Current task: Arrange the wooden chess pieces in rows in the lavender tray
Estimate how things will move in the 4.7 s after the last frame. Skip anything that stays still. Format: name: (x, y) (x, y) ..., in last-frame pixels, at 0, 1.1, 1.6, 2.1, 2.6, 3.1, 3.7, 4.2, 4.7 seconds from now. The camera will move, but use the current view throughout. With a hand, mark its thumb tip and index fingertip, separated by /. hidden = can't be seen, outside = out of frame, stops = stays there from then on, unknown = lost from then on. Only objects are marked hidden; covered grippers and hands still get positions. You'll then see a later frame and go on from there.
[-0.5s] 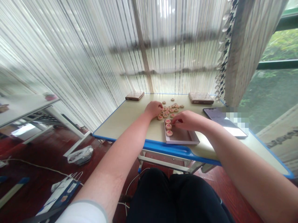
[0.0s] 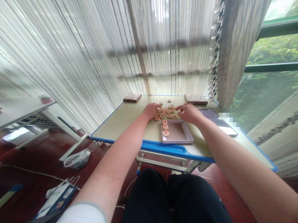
round wooden chess piece: hidden (177, 113) (177, 113) (173, 115) (173, 122) (172, 129) (172, 124) stops
left hand: (157, 109)/(161, 108) (157, 110)/(161, 111) (157, 110)/(161, 111) (157, 110)/(161, 109) (157, 110)/(161, 110) (158, 110)/(161, 109) (160, 108)/(158, 112) (162, 113)/(160, 116) (164, 109)/(157, 114)
right hand: (180, 113)/(176, 110) (178, 114)/(174, 114) (176, 114)/(176, 113) (175, 118)/(172, 116) (174, 123)/(174, 121) (174, 132)/(173, 129) (173, 126)/(173, 125) (172, 123)/(172, 123) (174, 126)/(172, 124)

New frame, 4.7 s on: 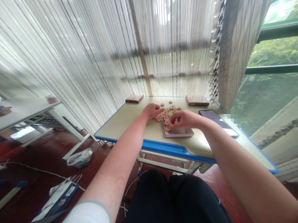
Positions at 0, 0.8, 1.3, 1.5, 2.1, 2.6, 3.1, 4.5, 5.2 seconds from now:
round wooden chess piece: hidden hidden hidden hidden (186, 115) (185, 114) (185, 113) (175, 130) (173, 132)
left hand: (165, 109)/(158, 114) (155, 105)/(153, 108) (157, 109)/(157, 110) (161, 111)/(161, 111) (163, 112)/(162, 112) (163, 110)/(163, 111) (161, 109)/(161, 109) (159, 110)/(159, 109) (158, 110)/(159, 110)
right hand: (175, 126)/(173, 124) (170, 129)/(169, 128) (177, 117)/(173, 117) (184, 113)/(179, 109) (194, 110)/(192, 105) (186, 115)/(183, 115) (182, 114)/(182, 114) (179, 131)/(176, 130) (178, 133)/(177, 132)

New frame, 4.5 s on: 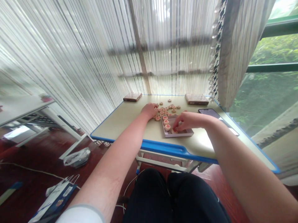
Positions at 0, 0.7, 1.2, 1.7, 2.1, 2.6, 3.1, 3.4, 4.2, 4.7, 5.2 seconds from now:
round wooden chess piece: (174, 130) (172, 132) (169, 132) stops
left hand: (158, 109)/(158, 108) (157, 109)/(157, 109) (157, 109)/(157, 109) (157, 109)/(157, 110) (157, 109)/(157, 110) (157, 108)/(158, 109) (159, 111)/(161, 110) (160, 110)/(161, 110) (160, 111)/(161, 110) (166, 110)/(166, 105) (170, 111)/(171, 105)
right hand: (178, 130)/(175, 130) (177, 132)/(176, 131) (174, 132)/(174, 132) (172, 134)/(174, 132) (172, 133)/(173, 132) (173, 133)/(173, 133) (171, 130)/(175, 131) (172, 126)/(174, 127) (174, 113)/(173, 113) (173, 112)/(170, 109) (171, 111)/(170, 108)

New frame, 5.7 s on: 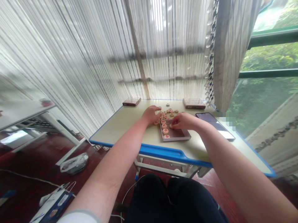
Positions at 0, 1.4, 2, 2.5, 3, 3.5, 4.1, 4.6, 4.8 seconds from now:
round wooden chess piece: (171, 126) (168, 134) (165, 134) stops
left hand: (162, 113)/(161, 110) (161, 114)/(160, 114) (161, 114)/(160, 114) (161, 114)/(161, 115) (161, 114)/(160, 115) (161, 114)/(160, 115) (156, 115)/(163, 116) stops
right hand: (172, 127)/(174, 126) (170, 136)/(171, 135) (170, 135)/(167, 135) (167, 130)/(164, 129) (167, 131)/(164, 131) (168, 131)/(164, 130) (168, 129)/(165, 130) (173, 114)/(172, 112) (173, 114)/(171, 113)

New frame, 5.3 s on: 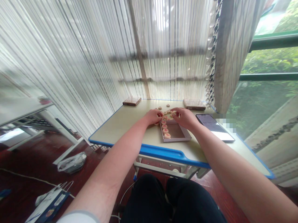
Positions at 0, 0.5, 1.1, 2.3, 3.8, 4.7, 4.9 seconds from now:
round wooden chess piece: (173, 114) (172, 119) (171, 122) (170, 126) stops
left hand: (162, 118)/(163, 116) (162, 118)/(162, 115) (162, 116)/(162, 114) (163, 107)/(162, 109) (160, 111)/(159, 111) stops
right hand: (174, 115)/(171, 111) (172, 119)/(172, 120) (172, 121)/(171, 122) (171, 127)/(172, 126) (189, 117)/(187, 114) (180, 118)/(182, 113) (181, 117)/(181, 113)

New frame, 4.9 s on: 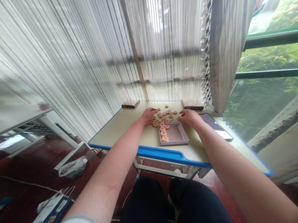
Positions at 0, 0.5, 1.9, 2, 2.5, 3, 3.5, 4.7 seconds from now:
round wooden chess piece: (181, 115) (180, 117) (167, 124) stops
round wooden chess piece: hidden hidden hidden hidden hidden (176, 115) (176, 116) (172, 133)
right hand: (179, 117)/(180, 114) (179, 118)/(178, 117) (167, 125)/(165, 122) (170, 119)/(167, 118) (173, 112)/(171, 110) (177, 115)/(174, 115) (174, 116)/(175, 114) (173, 136)/(173, 133)

